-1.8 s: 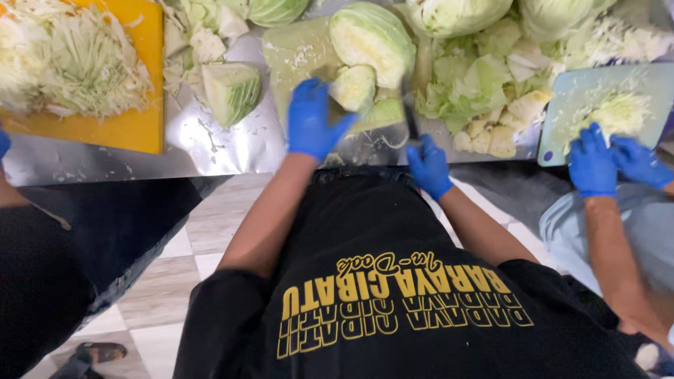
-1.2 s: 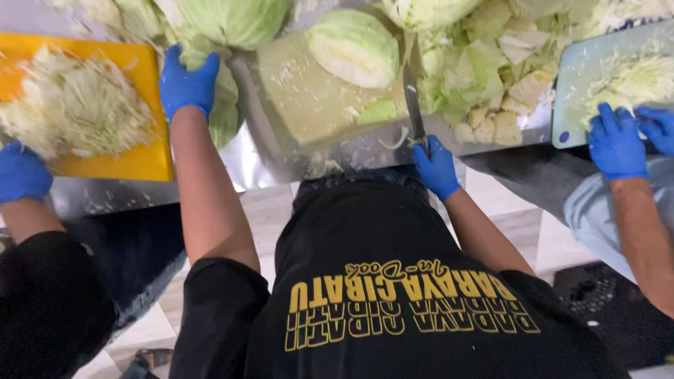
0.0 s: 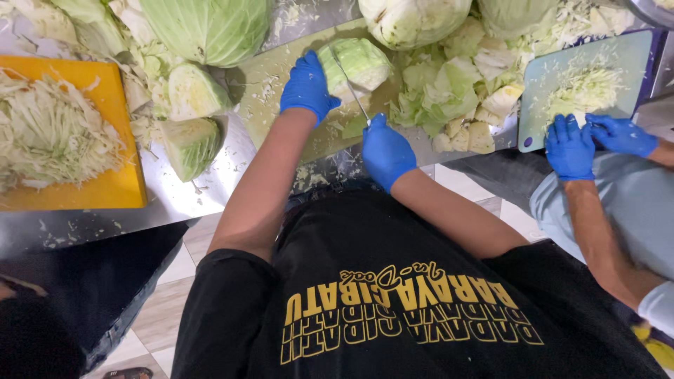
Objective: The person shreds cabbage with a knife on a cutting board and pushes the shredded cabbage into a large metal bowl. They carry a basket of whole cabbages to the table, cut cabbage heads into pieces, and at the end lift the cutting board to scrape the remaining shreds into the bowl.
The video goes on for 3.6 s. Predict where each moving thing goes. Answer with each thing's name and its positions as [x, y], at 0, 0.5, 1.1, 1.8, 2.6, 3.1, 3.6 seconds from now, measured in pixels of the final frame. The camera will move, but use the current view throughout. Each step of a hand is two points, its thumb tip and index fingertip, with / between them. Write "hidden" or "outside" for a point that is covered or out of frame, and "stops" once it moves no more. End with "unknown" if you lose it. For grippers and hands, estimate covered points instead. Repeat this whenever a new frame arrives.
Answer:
red-handled knife: [352, 88] [344, 79] [358, 102] [392, 109] stops
cabbage half, cut down to a quarter: [353, 66] [326, 78] [273, 82] [278, 122] [274, 120] [263, 120] [252, 124]
cabbage quarter: hidden [368, 64] [368, 64] [466, 79] [518, 40] [548, 16] [548, 16]
round whole cabbage: [414, 17] [414, 17] [414, 17] [414, 17] [414, 17] [378, 3] [283, 22]
oblong whole cabbage: [518, 15] [518, 15] [518, 15] [518, 15] outside outside outside
left hand: [338, 103]/[308, 53] [333, 103]/[302, 51] [285, 102]/[244, 64] [281, 141]/[265, 115] [278, 137]/[270, 119] [264, 136]/[253, 114] [251, 137]/[244, 113]
right hand: [369, 132]/[378, 126] [357, 123]/[363, 116] [348, 112]/[367, 103] [453, 88]/[499, 82] outside [441, 32]/outside [359, 44]/outside

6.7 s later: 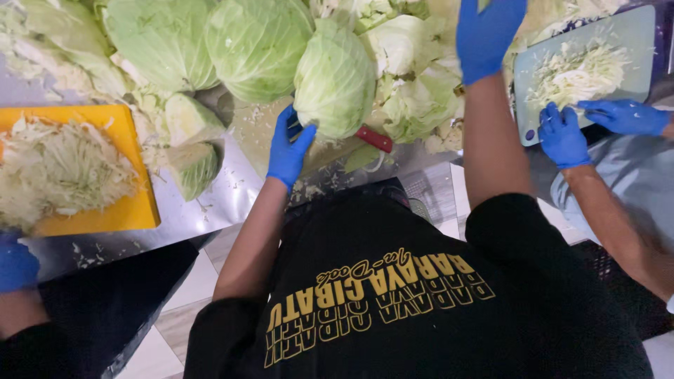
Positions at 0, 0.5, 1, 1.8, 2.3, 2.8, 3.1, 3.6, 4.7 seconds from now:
red-handled knife: [369, 135] [369, 135] [369, 135] [369, 135] [352, 104] [341, 191] [326, 201] [276, 194] [332, 153]
round whole cabbage: [259, 45] [259, 45] [269, 35] [317, 142] [292, 129] [303, 130] [298, 137] [296, 140] [308, 127]
oblong whole cabbage: [335, 79] [341, 67] [361, 41] hidden hidden hidden hidden hidden hidden
left hand: [314, 129]/[295, 106] [255, 97]/[222, 100] [282, 47]/[257, 46] [282, 151]/[303, 140] [281, 142]/[253, 129] [309, 156]/[275, 147] [302, 157]/[263, 151] [296, 127]/[269, 108] [277, 115]/[261, 113]
right hand: outside [346, 127]/[398, 85] [357, 90]/[394, 17] [367, 161]/[364, 137] [396, 125]/[393, 116] [417, 185]/[412, 158] [407, 188]/[401, 161] [355, 179]/[365, 169] [373, 153]/[377, 145]

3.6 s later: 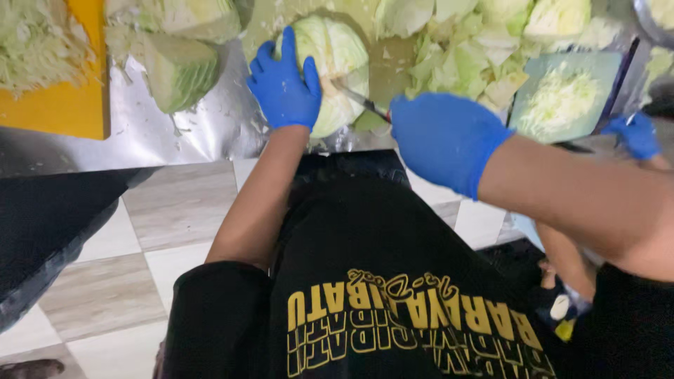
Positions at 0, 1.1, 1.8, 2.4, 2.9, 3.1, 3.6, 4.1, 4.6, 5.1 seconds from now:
red-handled knife: [366, 103] [362, 97] [349, 108] [364, 98] [379, 59] [388, 39] [364, 68] [348, 87] [392, 123] [348, 85]
round whole cabbage: [319, 74] [320, 67] [320, 79] [326, 67] [352, 65] [340, 46] [306, 12] [301, 12] [317, 31] [320, 33]
left hand: [311, 61]/[286, 28] [283, 44]/[262, 36] [311, 39]/[291, 19] [311, 15]/outside [337, 72]/[321, 18] [330, 49]/[315, 4] outside outside outside [292, 3]/outside
right hand: [398, 127]/[405, 121] [381, 117]/[385, 109] [346, 134]/[353, 133] [358, 116]/[365, 115] [364, 78]/[374, 77] [363, 62]/[372, 63] [372, 109]/[375, 106] [357, 114]/[366, 111] [404, 164]/[417, 161] [357, 121]/[367, 119]

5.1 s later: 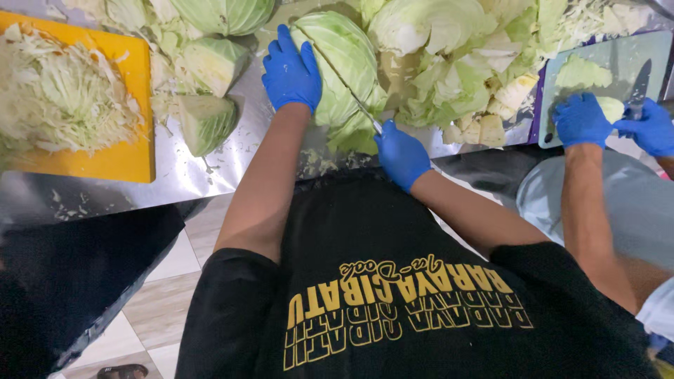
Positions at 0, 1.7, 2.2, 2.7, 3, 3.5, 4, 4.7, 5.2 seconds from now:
red-handled knife: [363, 108] [335, 102] [329, 110] [323, 119] [339, 123] [374, 131] [374, 131] [339, 106] [427, 89]
cabbage quarter: hidden hidden hidden [330, 92] [329, 71] [336, 60] hidden hidden hidden
cabbage quarter: hidden hidden hidden [304, 129] [300, 118] [287, 109] [289, 118] hidden hidden
leafy cabbage half: hidden [359, 29] [359, 29] [359, 29] [359, 29] [359, 29] [359, 29] [365, 41] [353, 65]
left hand: [307, 47]/[279, 25] [296, 24]/[289, 31] [318, 28]/[315, 23] [313, 36]/[310, 32] [301, 106]/[267, 68] [293, 136]/[271, 111] [289, 132]/[268, 117] [393, 8]/outside [327, 92]/[347, 27]
right hand: [378, 139]/[388, 135] [359, 134]/[370, 128] [354, 138]/[361, 134] [346, 134]/[349, 130] [337, 118]/[358, 62] [347, 87]/[372, 32] [453, 25]/[460, 23] [350, 144]/[348, 120] [392, 131]/[422, 96]

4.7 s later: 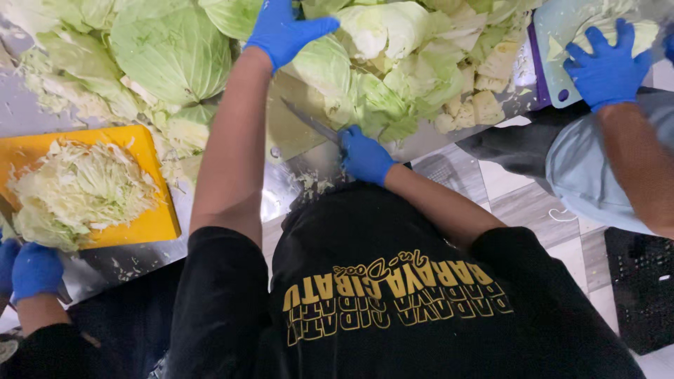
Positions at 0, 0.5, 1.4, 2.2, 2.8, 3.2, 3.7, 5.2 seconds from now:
red-handled knife: [321, 128] [394, 90] [319, 97] [312, 89] [277, 121] [261, 109] [354, 83] [318, 105]
leafy cabbage half: [319, 65] [317, 90] [282, 124] [242, 148] [246, 131] [256, 129] [315, 100] [306, 118]
loose cabbage leaf: [377, 103] [377, 103] [337, 155] [333, 141] hidden hidden hidden hidden
left hand: [335, 27]/outside [303, 120]/[303, 57] [298, 136]/[250, 117] [227, 153]/[229, 138] [220, 139]/[222, 122] [229, 137]/[254, 117] [320, 132]/[280, 95] [325, 133]/[275, 103]
right hand: [346, 159]/[339, 137] [378, 137]/[398, 95] [333, 120]/[309, 97] [328, 109]/[298, 89] [284, 142]/[289, 125] [283, 144]/[281, 102] [350, 110]/[344, 81] [345, 143]/[349, 120]

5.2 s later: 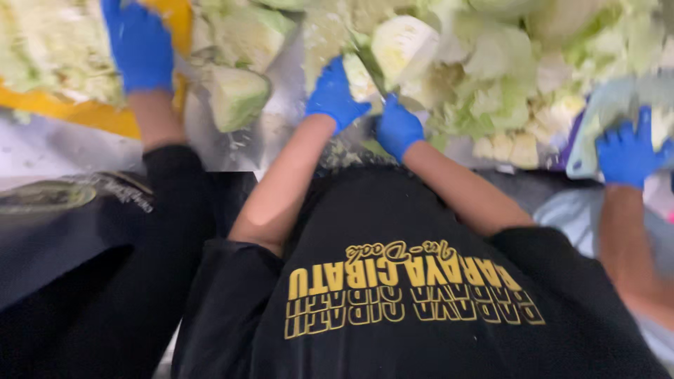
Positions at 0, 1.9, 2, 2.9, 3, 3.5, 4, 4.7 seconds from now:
red-handled knife: [372, 69] [400, 107] stops
orange cutting board: [84, 61] [104, 81] [79, 79] outside outside outside outside outside
pile of shredded cabbage: [58, 47] [130, 57] [109, 55] outside outside outside outside outside
leafy cabbage half: [360, 78] [376, 69] [376, 69] [376, 69] [376, 69] [376, 69] hidden hidden
left hand: [374, 103]/[339, 47] [119, 119]/[156, 115] [98, 120]/[129, 104] [254, 92]/[261, 71] [310, 48]/[320, 30] outside outside outside

